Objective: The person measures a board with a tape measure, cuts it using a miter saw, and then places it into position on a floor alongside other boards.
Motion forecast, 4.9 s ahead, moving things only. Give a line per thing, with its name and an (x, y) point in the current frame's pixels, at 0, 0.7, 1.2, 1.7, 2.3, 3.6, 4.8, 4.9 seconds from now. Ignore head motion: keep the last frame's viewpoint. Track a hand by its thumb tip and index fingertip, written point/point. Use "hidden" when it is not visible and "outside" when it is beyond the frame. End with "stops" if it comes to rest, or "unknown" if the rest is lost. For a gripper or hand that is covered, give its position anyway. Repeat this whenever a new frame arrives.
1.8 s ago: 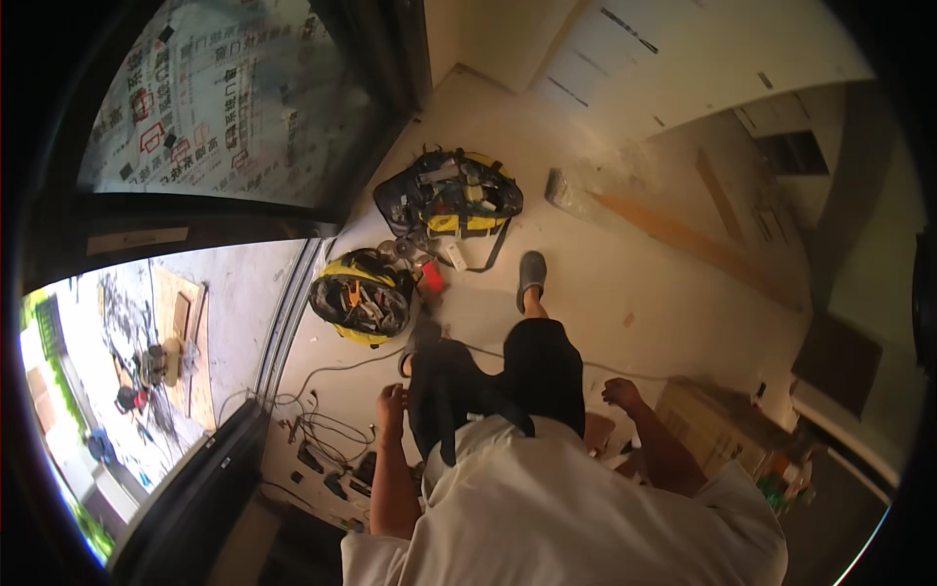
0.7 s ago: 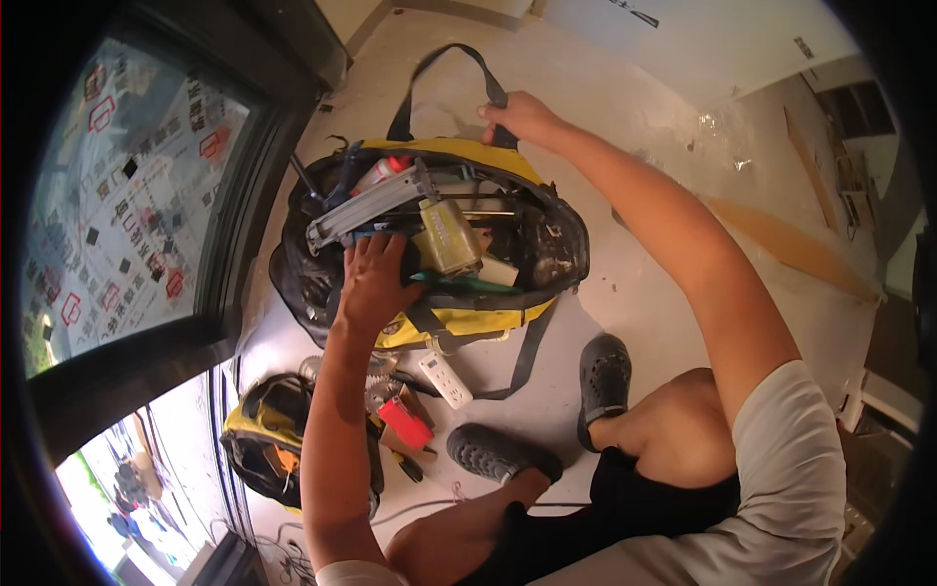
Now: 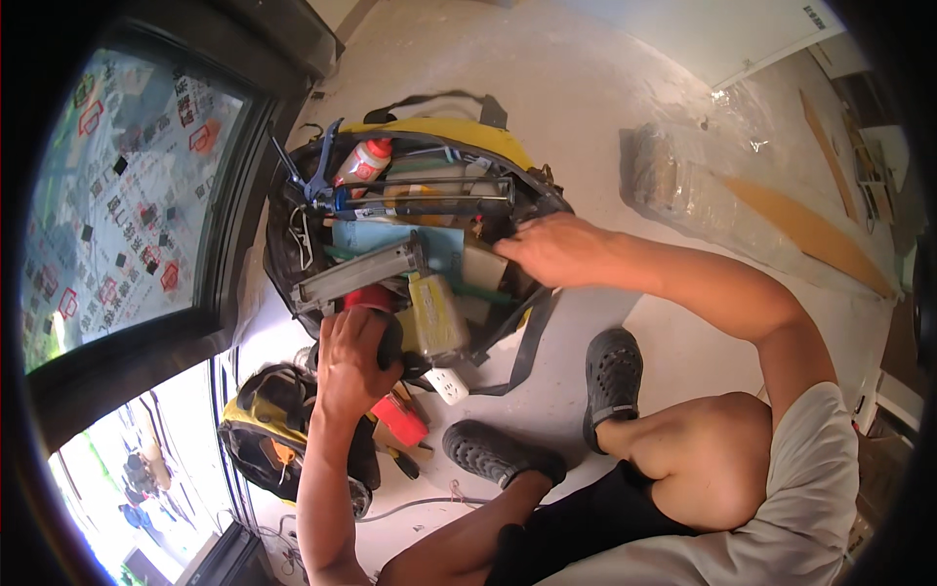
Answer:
black tape measure: hidden hidden hidden hidden (540, 216) (410, 411) (490, 506) (489, 504)
yellow and grey nail gun: (407, 300) (359, 284) (253, 332) (292, 375) (346, 273) (376, 265) stops
left hand: (393, 362)/(388, 321) (371, 329)/(353, 302) (308, 340)/(297, 333) (345, 395)/(332, 384) (361, 297)/(343, 268) (435, 418)/(423, 388) (487, 498)/(500, 502) (486, 502)/(499, 504)
right hand: (528, 255)/(515, 252) (538, 255)/(540, 249) (508, 239)/(498, 224) (522, 232)/(506, 219) (565, 196)/(550, 181) (509, 314)/(490, 313) (628, 424)/(625, 425) (624, 421)/(621, 421)

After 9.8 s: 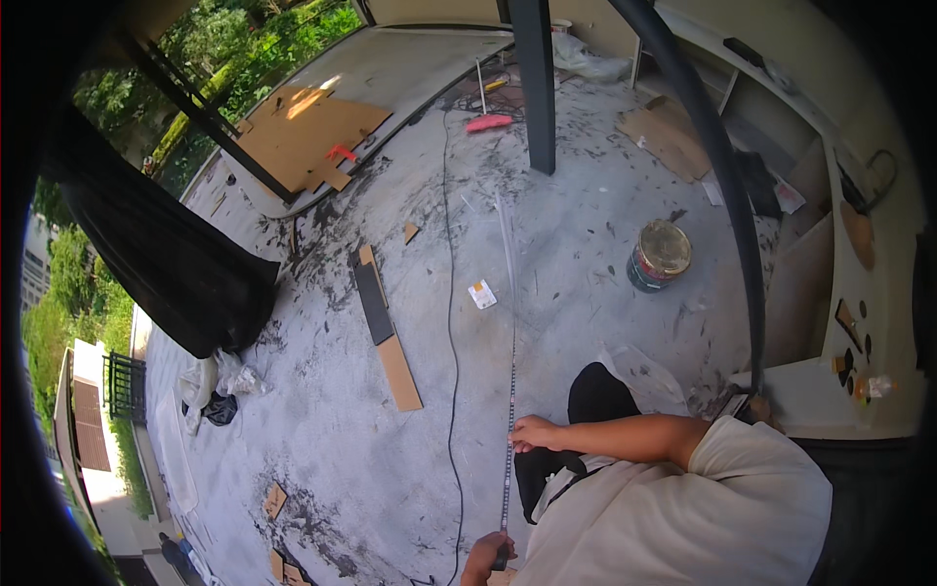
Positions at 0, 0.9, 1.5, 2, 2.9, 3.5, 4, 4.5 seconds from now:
black tape measure: (501, 555) (394, 341) (304, 206) (307, 142) (362, 96) (381, 77) (398, 54) (404, 69)
left hand: (503, 532)/(511, 542) (395, 338)/(403, 347) (308, 197)/(308, 200) (322, 141)/(317, 143) (366, 93)/(367, 94) (383, 79)/(387, 80) (407, 67)/(413, 66) (401, 71)/(404, 69)
right hand: (507, 438)/(511, 441) (452, 234)/(452, 243) (438, 171)/(431, 174) (419, 127)/(415, 130) (376, 86)/(377, 89) (371, 72)/(370, 74) (366, 70)/(366, 73) (393, 78)/(394, 80)

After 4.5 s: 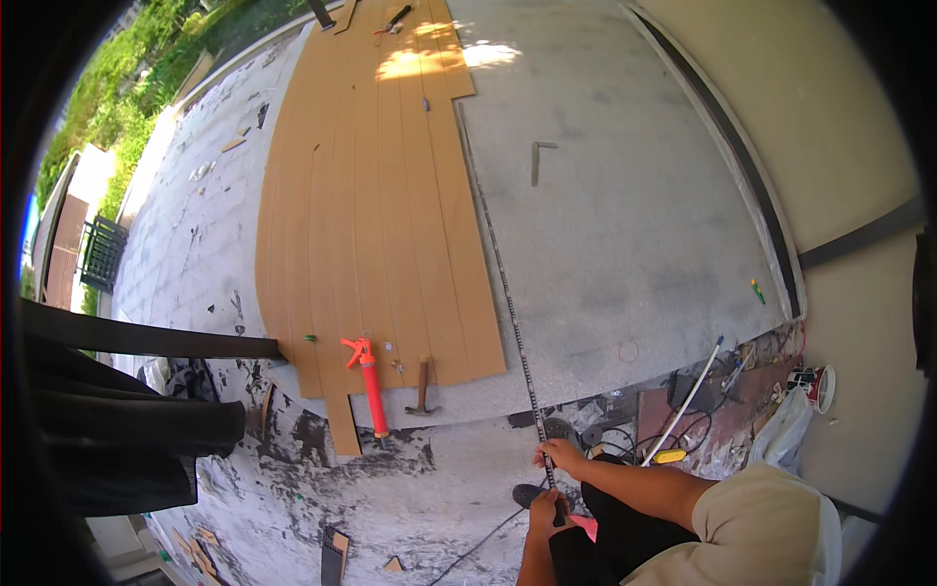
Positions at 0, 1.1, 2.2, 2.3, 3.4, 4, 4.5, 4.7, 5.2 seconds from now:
black tape measure: (558, 511) (560, 549) (540, 533) (542, 533) (543, 551) outside outside (507, 545) (510, 516)
left hand: (554, 489)/(563, 497) (555, 533)/(562, 539) (538, 518)/(543, 522) (538, 518)/(543, 523) (540, 535)/(546, 541) (509, 575)/(512, 583) (492, 585)/outside (513, 529)/(515, 529) (516, 527)/(510, 520)
right hand: (539, 444)/(534, 452) (535, 438)/(535, 447) (586, 503)/(587, 500) (585, 501)/(587, 499) (581, 518)/(583, 513) (603, 500)/(605, 499) (643, 490)/(641, 492) (672, 451)/(668, 453) (693, 469)/(692, 469)

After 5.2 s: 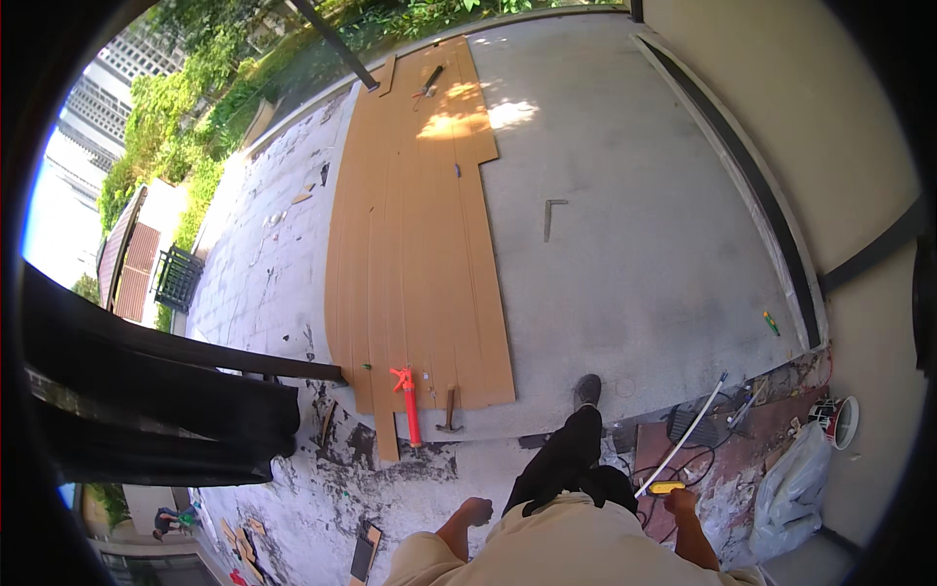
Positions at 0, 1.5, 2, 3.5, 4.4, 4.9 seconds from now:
black tape measure: (483, 511) (675, 229) hidden (795, 229) stops
long dark grooved board: (750, 179) (750, 179) (750, 179) (797, 270) (767, 272) (794, 262)
left hand: (487, 520)/(483, 515) (690, 229)/(686, 237) (774, 184)/(773, 180) (795, 236)/(789, 236) stops
right hand: (668, 496)/(668, 496) (775, 357)/(767, 359) (774, 343)/(767, 345) (799, 338)/(797, 346) (764, 354)/(760, 363) (794, 339)/(792, 351)

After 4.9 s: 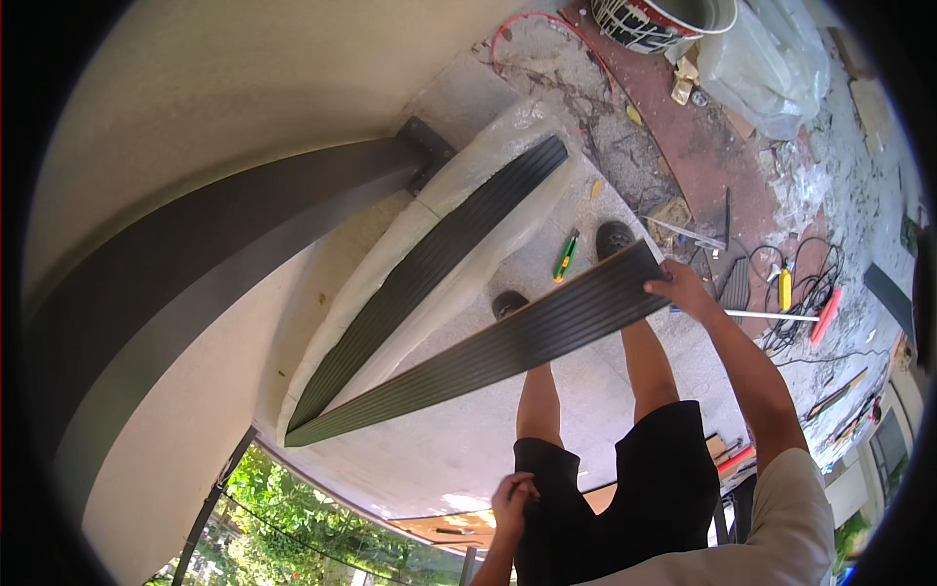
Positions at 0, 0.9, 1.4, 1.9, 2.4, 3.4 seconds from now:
black tape measure: (524, 491) (381, 529) (408, 567) outside outside hidden
long dark grooved board: (498, 353) outside outside (565, 547) outside outside
left hand: (525, 483)/(529, 477) (396, 537)/(381, 522) (417, 570)/(406, 560) outside outside/(376, 579) (404, 529)/(409, 514)

